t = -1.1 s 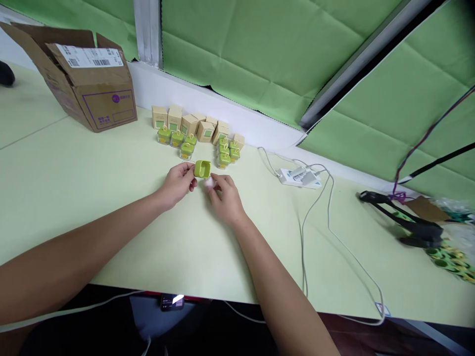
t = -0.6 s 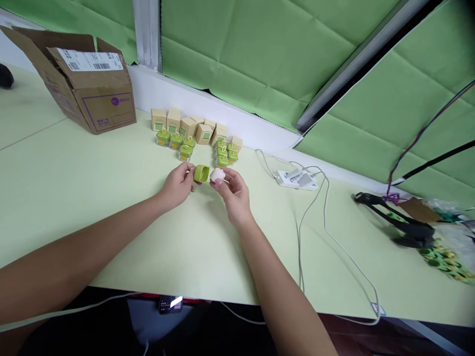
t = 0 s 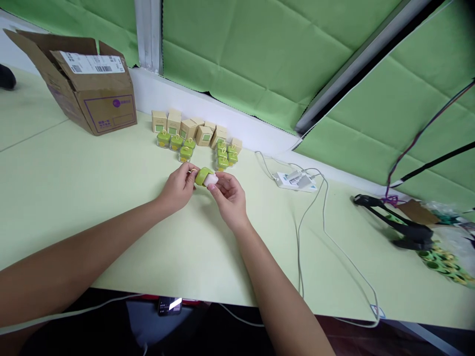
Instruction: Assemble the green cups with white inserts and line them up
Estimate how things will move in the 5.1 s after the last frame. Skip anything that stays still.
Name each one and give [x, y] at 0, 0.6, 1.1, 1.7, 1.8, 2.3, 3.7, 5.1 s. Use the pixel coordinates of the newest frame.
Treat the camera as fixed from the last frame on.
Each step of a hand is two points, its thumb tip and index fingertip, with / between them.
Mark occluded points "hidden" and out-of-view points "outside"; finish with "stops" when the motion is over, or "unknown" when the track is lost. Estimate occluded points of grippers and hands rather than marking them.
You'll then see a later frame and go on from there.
left hand: [197, 171]/[197, 174] [199, 174]/[196, 177] [199, 174]/[195, 178] [200, 175]/[196, 178] [199, 173]/[195, 177] [201, 175]/[196, 178] [210, 178]/[210, 177] [210, 179]/[210, 174]

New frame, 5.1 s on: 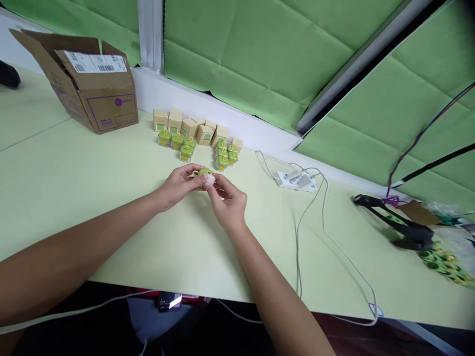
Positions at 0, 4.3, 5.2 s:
green cup lid: [203, 174] [182, 159] [196, 168]
white insert: [209, 180] [190, 159] hidden
clear plastic cup: hidden [192, 175] [198, 184]
left hand: [209, 176]/[210, 172] [191, 154]/[187, 157] [203, 175]/[198, 163]
right hand: [207, 185]/[209, 176] [205, 180]/[206, 179] [192, 190]/[200, 176]

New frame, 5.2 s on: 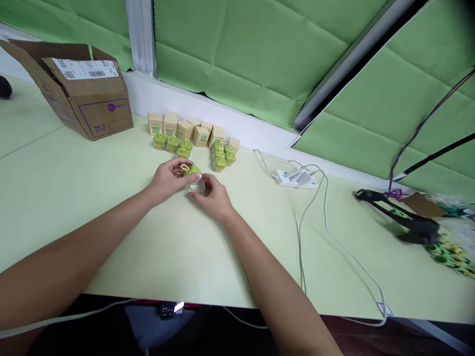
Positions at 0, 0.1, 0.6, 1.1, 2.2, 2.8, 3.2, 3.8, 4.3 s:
green cup lid: [192, 171] [193, 176] [194, 180] [194, 183] [193, 184] [199, 181] [172, 175] [159, 154] [164, 151]
clear plastic cup: [196, 187] [197, 187] [196, 190] hidden hidden [199, 190] [173, 183] [159, 160] [165, 157]
left hand: [200, 178]/[194, 166] [201, 183]/[197, 169] [202, 187]/[200, 175] [200, 191]/[203, 181] [199, 189]/[203, 178] [211, 216]/[193, 223] [204, 220]/[192, 220] [196, 217]/[192, 213] [196, 217]/[192, 214]
right hand: [190, 194]/[197, 179] [189, 194]/[197, 179] [202, 181]/[202, 171] [200, 181]/[199, 181] [198, 184]/[197, 184] [204, 179]/[205, 180] [178, 172]/[180, 174] [165, 149]/[165, 152] [175, 146]/[172, 149]

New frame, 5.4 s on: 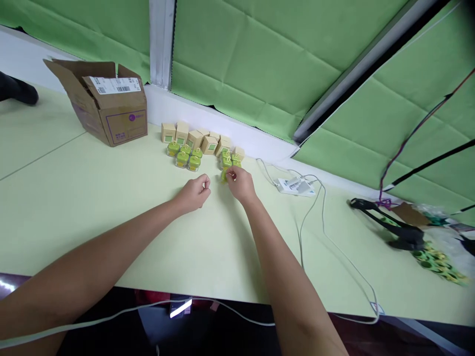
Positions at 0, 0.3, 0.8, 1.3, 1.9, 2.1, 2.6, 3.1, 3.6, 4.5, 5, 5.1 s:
green cup lid: [226, 174] [215, 189] [209, 187] [226, 184] [227, 184] [225, 184] [221, 181] stops
clear plastic cup: [224, 180] [213, 194] [207, 194] [212, 191] [212, 191] [212, 191] hidden hidden hidden hidden hidden hidden
white insert: hidden hidden hidden [219, 184] [220, 183] [218, 183] [213, 182] [212, 185] [213, 185] [207, 183] [204, 187] [203, 188]
left hand: [208, 193]/[206, 189] [200, 183]/[202, 176] [214, 198]/[212, 185] [210, 180]/[207, 174] [199, 191]/[198, 195] [204, 184]/[203, 190] [216, 188]/[216, 179] [214, 189]/[219, 182] [214, 190]/[217, 182] [206, 185]/[214, 184] [214, 186]/[215, 186] [213, 187]/[212, 190]
right hand: [230, 175]/[225, 174] [218, 184]/[217, 183] [217, 184]/[213, 185] [226, 180]/[226, 183] [229, 180]/[228, 184] [228, 179]/[227, 184] [225, 179]/[219, 173] [218, 184]/[217, 177] [216, 184]/[214, 177] [225, 181]/[221, 176] [219, 185]/[215, 179] [216, 187]/[212, 181]

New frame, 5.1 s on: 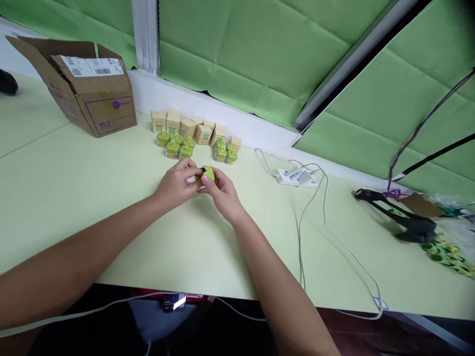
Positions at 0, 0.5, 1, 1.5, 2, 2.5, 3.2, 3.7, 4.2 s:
green cup lid: [208, 173] [204, 174] [203, 176] [203, 177] [204, 180] [205, 180] [221, 180] stops
right hand: [202, 176]/[200, 170] [209, 171]/[208, 172] [210, 174]/[209, 174] [211, 176]/[215, 178] [211, 181]/[214, 181] [208, 179]/[208, 176] [216, 178]/[213, 172] [213, 188]/[207, 178] [205, 178]/[207, 180]

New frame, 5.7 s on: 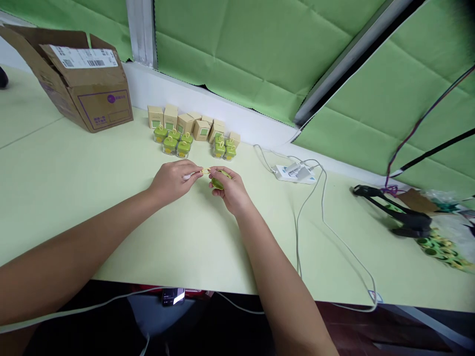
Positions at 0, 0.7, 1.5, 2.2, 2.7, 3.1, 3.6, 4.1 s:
green cup lid: [219, 181] [217, 183] [217, 184] [217, 184] [208, 196] stops
white insert: [187, 177] [188, 182] [188, 181] [194, 185] [201, 179] [201, 181] [202, 180] [198, 182]
small yellow looped stick: [206, 171] [202, 178] [202, 177] [208, 178] [213, 170] [218, 173] hidden hidden
left hand: [200, 173]/[204, 173] [199, 179]/[203, 182] [196, 176]/[203, 179] [200, 186]/[205, 182] [197, 188]/[210, 169] [202, 187]/[207, 178] [200, 185]/[210, 175] [198, 185]/[198, 185]
right hand: [209, 170]/[210, 171] [204, 176]/[206, 178] [203, 176]/[205, 179] [211, 177]/[211, 182] [215, 173]/[215, 176] [218, 177]/[214, 172] [218, 179]/[219, 178] [217, 179]/[217, 178]

